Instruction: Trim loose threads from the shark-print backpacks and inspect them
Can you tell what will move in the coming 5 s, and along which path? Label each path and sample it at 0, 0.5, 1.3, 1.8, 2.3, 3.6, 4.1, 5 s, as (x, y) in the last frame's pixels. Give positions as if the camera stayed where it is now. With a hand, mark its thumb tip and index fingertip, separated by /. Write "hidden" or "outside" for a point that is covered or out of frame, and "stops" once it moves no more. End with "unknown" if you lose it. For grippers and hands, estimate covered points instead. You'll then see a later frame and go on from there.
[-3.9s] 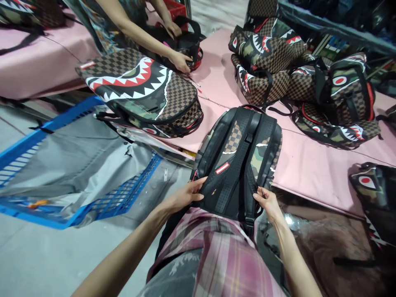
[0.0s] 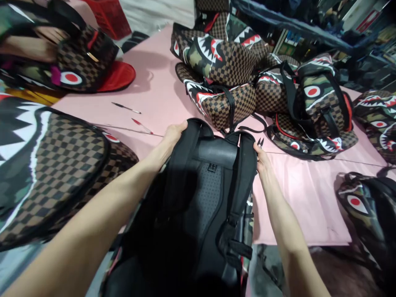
shark-print checkered backpack: (195, 213) (194, 221) (194, 217) (193, 224) (191, 259) (188, 294) outside outside
small black thread snips: (260, 144) (260, 142) (259, 144) (248, 175) (255, 233) (233, 283) outside outside
left hand: (187, 122)/(193, 129) (188, 122)/(194, 128) (187, 127)/(188, 128) (178, 197)/(167, 187) (169, 241)/(166, 236) outside outside (130, 294)/(140, 266)
right hand: (252, 140)/(250, 147) (251, 141)/(254, 151) (251, 143)/(248, 146) (242, 172)/(254, 160) (239, 236)/(241, 233) outside/(224, 270) outside outside

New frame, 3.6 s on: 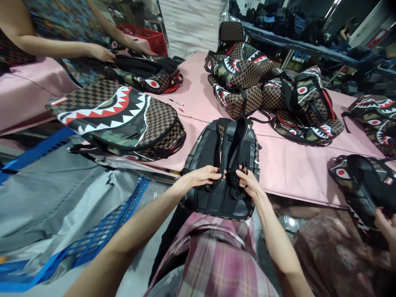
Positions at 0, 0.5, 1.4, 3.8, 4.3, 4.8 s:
shark-print checkered backpack: (223, 169) (221, 175) (219, 179) (215, 177) (213, 179) (214, 185)
small black thread snips: (244, 171) (249, 191) (245, 180) (266, 222) (270, 238) (283, 268)
left hand: (224, 177)/(225, 174) (205, 198)/(206, 178) (194, 172)/(196, 166) (135, 231)/(124, 247) unknown
right hand: (237, 172)/(239, 171) (237, 193)/(240, 190) (241, 184)/(247, 175) (259, 220)/(256, 218) (264, 239)/(266, 239) (280, 260)/(272, 256)

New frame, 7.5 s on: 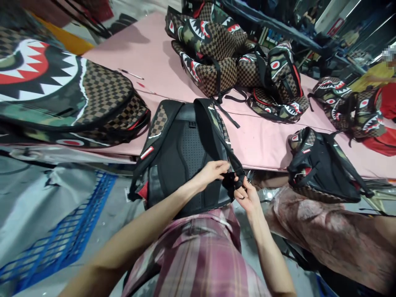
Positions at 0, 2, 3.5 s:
shark-print checkered backpack: (187, 155) (194, 155) (203, 153)
small black thread snips: (242, 189) (218, 215) (236, 204)
left hand: (229, 165)/(226, 167) (151, 217)/(156, 196) (192, 207)/(194, 193)
right hand: (243, 176)/(238, 177) (211, 213)/(211, 212) (238, 199)/(234, 199)

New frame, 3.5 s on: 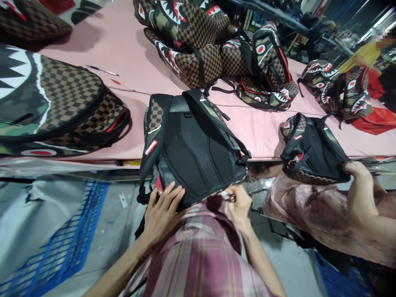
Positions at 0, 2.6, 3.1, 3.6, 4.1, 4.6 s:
shark-print checkered backpack: (192, 148) hidden outside stops
shark-print checkered backpack: (189, 62) (189, 62) (189, 62) (195, 61) (202, 68) (233, 60)
small black thread snips: (230, 197) hidden (241, 141) (243, 133) (248, 130) (312, 98)

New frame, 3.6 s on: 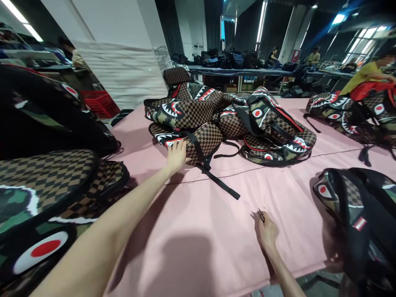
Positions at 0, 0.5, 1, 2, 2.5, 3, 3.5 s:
shark-print checkered backpack: (189, 143) (194, 157) (210, 204) outside outside outside hidden
left hand: (188, 157)/(187, 143) (178, 160)/(177, 156) unknown

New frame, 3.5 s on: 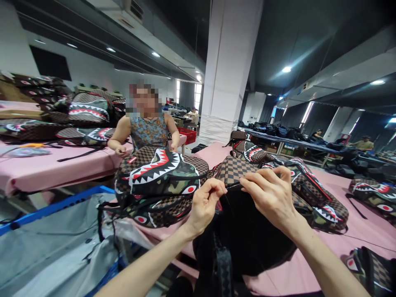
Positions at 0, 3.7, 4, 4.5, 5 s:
shark-print checkered backpack: (244, 219) outside (199, 296) (212, 268) (211, 266)
small black thread snips: (236, 186) outside outside (257, 282) (264, 268)
right hand: (246, 184)/(243, 182) outside outside (255, 275)/(249, 271) (240, 248)/(241, 249)

